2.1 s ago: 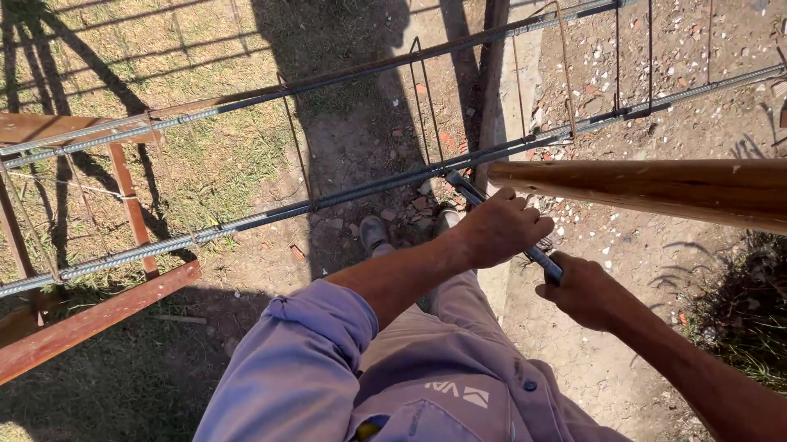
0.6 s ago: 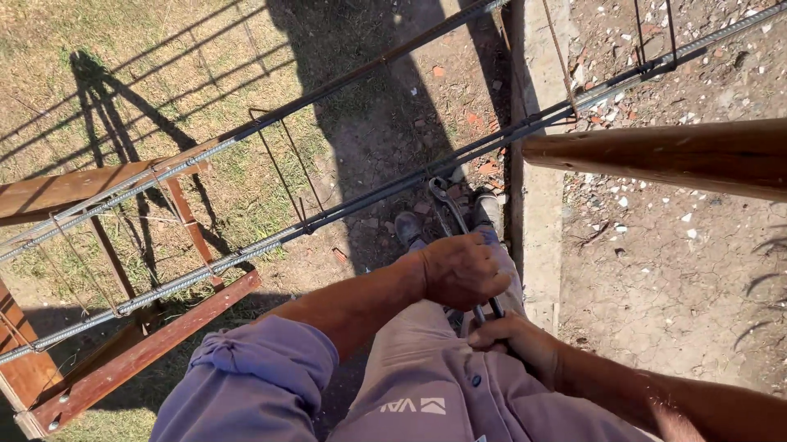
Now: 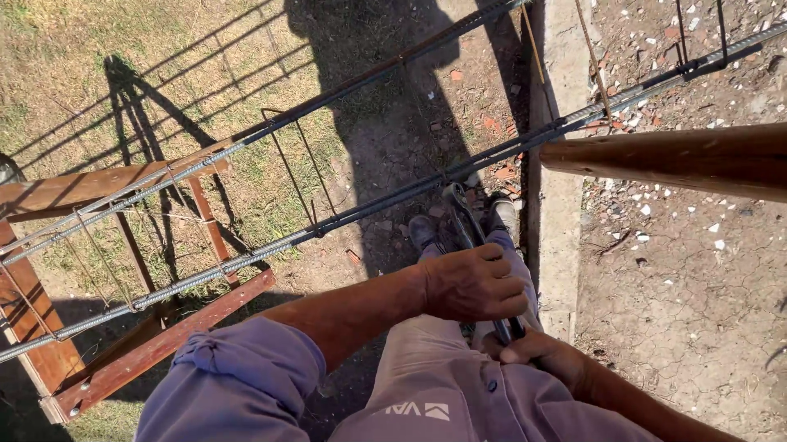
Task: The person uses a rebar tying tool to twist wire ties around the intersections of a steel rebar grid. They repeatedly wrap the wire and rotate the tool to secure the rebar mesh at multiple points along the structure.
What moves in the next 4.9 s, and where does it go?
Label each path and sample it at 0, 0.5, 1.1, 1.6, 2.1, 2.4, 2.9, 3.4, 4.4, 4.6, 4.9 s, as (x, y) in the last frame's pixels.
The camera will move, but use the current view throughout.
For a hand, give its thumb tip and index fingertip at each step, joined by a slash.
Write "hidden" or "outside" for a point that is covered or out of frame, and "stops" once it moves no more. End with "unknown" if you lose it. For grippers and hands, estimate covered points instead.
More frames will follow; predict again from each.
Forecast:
long-handled steel pincers: (486, 264) (512, 250) (521, 271) (516, 251) (516, 265) (514, 250) (496, 277) (524, 237) (521, 307) (546, 327) (562, 317)
bundle of dark tie wire: (482, 264) (492, 249) (502, 233) (507, 247) (512, 260) (506, 265) (494, 273) hidden hidden (521, 299) (512, 252)
left hand: (518, 289)/(504, 298) (527, 283)/(530, 278) (534, 278)/(535, 278) (550, 270)/(550, 271) (526, 271)/(532, 270) (522, 275)/(524, 277) (516, 275)/(506, 281) (536, 243)/(543, 247) (500, 280)/(507, 279) (517, 298)/(521, 301) (524, 271)/(516, 257)
right hand: (506, 359)/(511, 351) (539, 310)/(558, 319) (543, 338)/(558, 341) (542, 326)/(571, 324) (536, 338)/(561, 331) (553, 313)/(569, 299) (510, 350)/(518, 365) (578, 290)/(595, 289) (532, 345)/(517, 357) (558, 358)/(539, 338) (584, 361)/(565, 345)

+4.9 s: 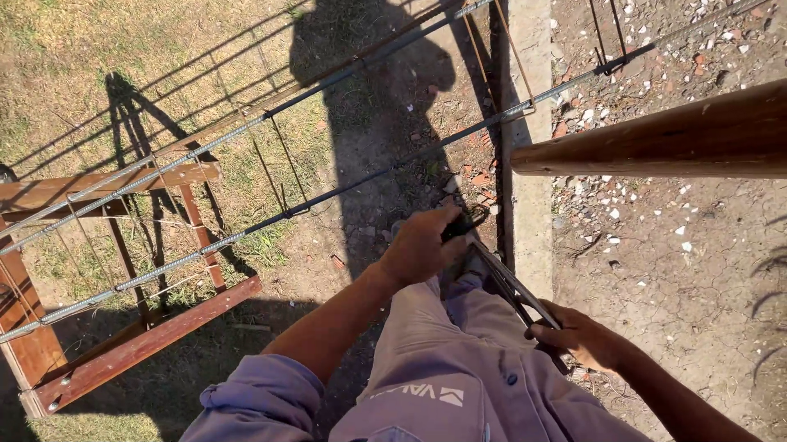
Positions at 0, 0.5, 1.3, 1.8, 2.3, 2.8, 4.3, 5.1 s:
long-handled steel pincers: (513, 292) (555, 242) (554, 284) (625, 294) (640, 331) (602, 280) (551, 201) (536, 173)
bundle of dark tie wire: (457, 226) (444, 220) (446, 260) (430, 300) (457, 366) (459, 349) (476, 199) (483, 191)
left hand: (469, 242)/(462, 230) (458, 209)/(454, 205) (451, 226)/(454, 228) (455, 259)/(462, 275) (490, 376)/(463, 370) (497, 326)/(476, 342) (469, 160)/(473, 141) (474, 150)/(468, 131)
right hand: (531, 331)/(517, 321) (527, 246)/(523, 248) (525, 285)/(525, 287) (583, 296)/(582, 300) (594, 335)/(616, 337) (570, 296)/(561, 286) (531, 152)/(537, 158) (518, 156)/(527, 162)

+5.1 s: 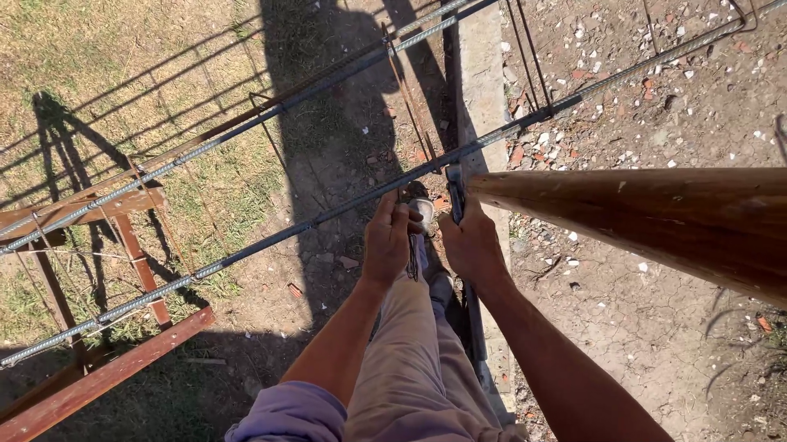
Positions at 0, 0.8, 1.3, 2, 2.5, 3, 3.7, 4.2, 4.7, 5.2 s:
long-handled steel pincers: (464, 233) (493, 227) (436, 137) (500, 154) (459, 168) (463, 157) (467, 157) (466, 165) (463, 164) (449, 157)
left hand: (400, 207)/(395, 184) (406, 195)/(404, 174) (387, 198)/(391, 177) (430, 193)/(443, 189) (432, 177)/(439, 191) (434, 170)/(437, 188) (433, 174)/(436, 166) (439, 174)/(437, 157) (449, 170)/(433, 165) (445, 165)/(433, 163)
right hand: (444, 215)/(455, 220) (441, 191)/(445, 179) (421, 166)/(428, 109) (470, 163)/(473, 166) (432, 167)/(436, 164) (429, 168)/(438, 161) (436, 172)/(435, 169) (454, 180)/(469, 171) (452, 172)/(474, 169) (446, 177)/(454, 163)

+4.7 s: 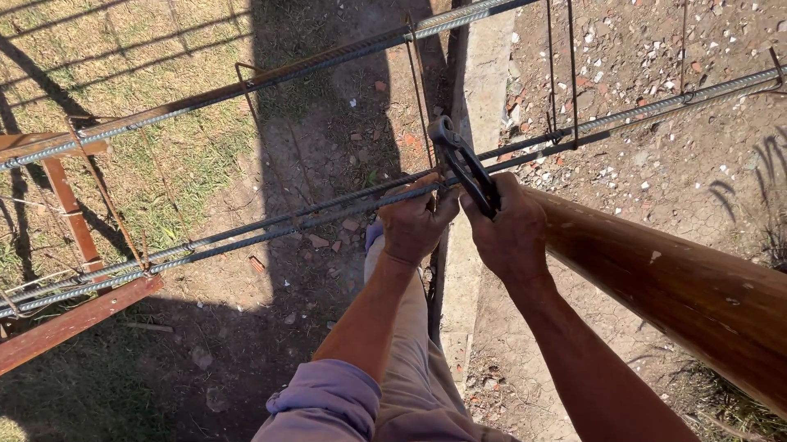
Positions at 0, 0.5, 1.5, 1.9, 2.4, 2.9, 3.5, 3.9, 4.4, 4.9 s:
long-handled steel pincers: (477, 184) (462, 173) (490, 191) (484, 187) (482, 192) (480, 192) (470, 190) (465, 184) (454, 170) (451, 164)
left hand: (462, 188)/(444, 178) (459, 184)/(446, 180) (455, 181)/(448, 173) (452, 188)/(446, 178) (445, 191)/(443, 176) (442, 193)/(441, 178) (441, 202)/(443, 195) (441, 224)/(439, 203) (455, 224)/(456, 227) (461, 225)/(441, 214)
right hand: (464, 191)/(488, 191) (457, 196)/(466, 179) (465, 195)/(466, 194) (461, 177)/(448, 170) (465, 164)/(453, 165) (442, 187)/(447, 177) (440, 189)/(448, 178) (434, 183)/(443, 173) stops

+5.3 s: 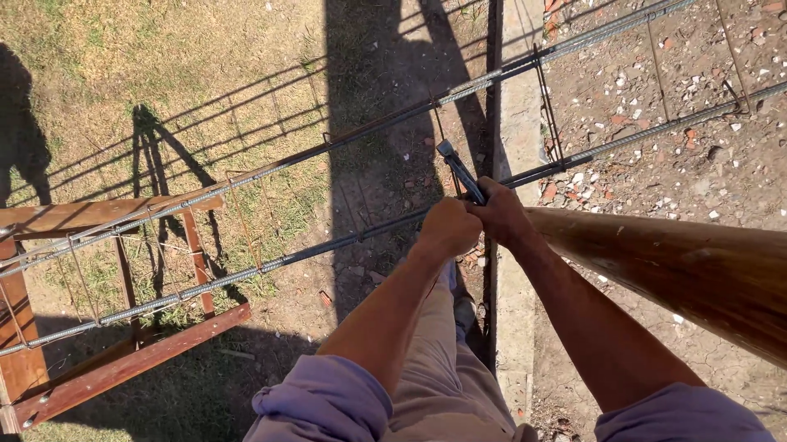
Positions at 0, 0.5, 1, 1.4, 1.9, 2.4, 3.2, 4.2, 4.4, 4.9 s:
long-handled steel pincers: (473, 190) (481, 193) (507, 240) (495, 311) (486, 299) (477, 299) (475, 289) (474, 290) (493, 271) (482, 273)
bundle of dark tie wire: hidden (450, 285) (446, 277) (448, 277) (443, 263) (446, 270) (450, 275) (482, 294) (496, 274) (485, 276)
left hand: (476, 219)/(467, 221) (457, 229)/(469, 217) (460, 222)/(470, 214) (460, 224)/(468, 220) (459, 226)/(472, 220) (461, 225)/(469, 219) (464, 227)/(463, 243) (484, 252)/(485, 264) (512, 258)/(494, 254) (509, 247)/(487, 271)
right hand: (460, 204)/(472, 200) (461, 204)/(470, 201) (492, 261)/(496, 256) (490, 326)/(487, 305) (486, 315)/(481, 294) (469, 302)/(467, 293) (440, 319)/(458, 307) (456, 347)/(475, 351) (499, 314)/(509, 312) (479, 331)/(489, 328)

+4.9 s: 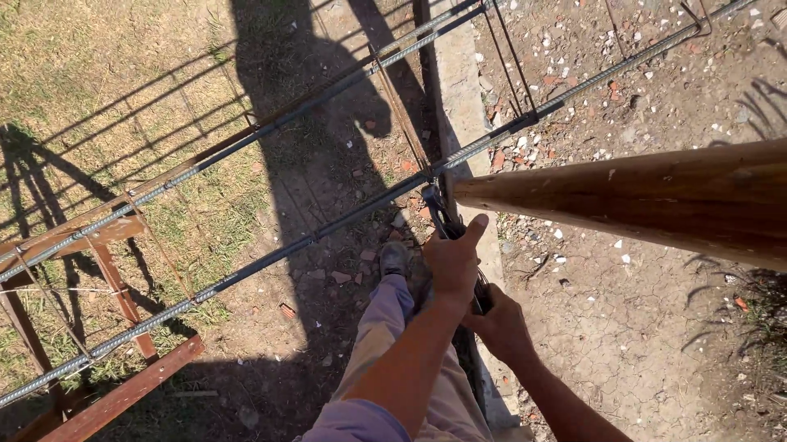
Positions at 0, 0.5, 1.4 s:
long-handled steel pincers: (459, 252) (456, 270) (450, 259)
bundle of dark tie wire: (465, 254) (458, 271) (459, 271)
left hand: (484, 219)/(466, 248) (469, 237)/(453, 242) (486, 257)/(459, 258)
right hand: (465, 314)/(474, 308) (442, 338)/(467, 341) (448, 320)/(459, 333)

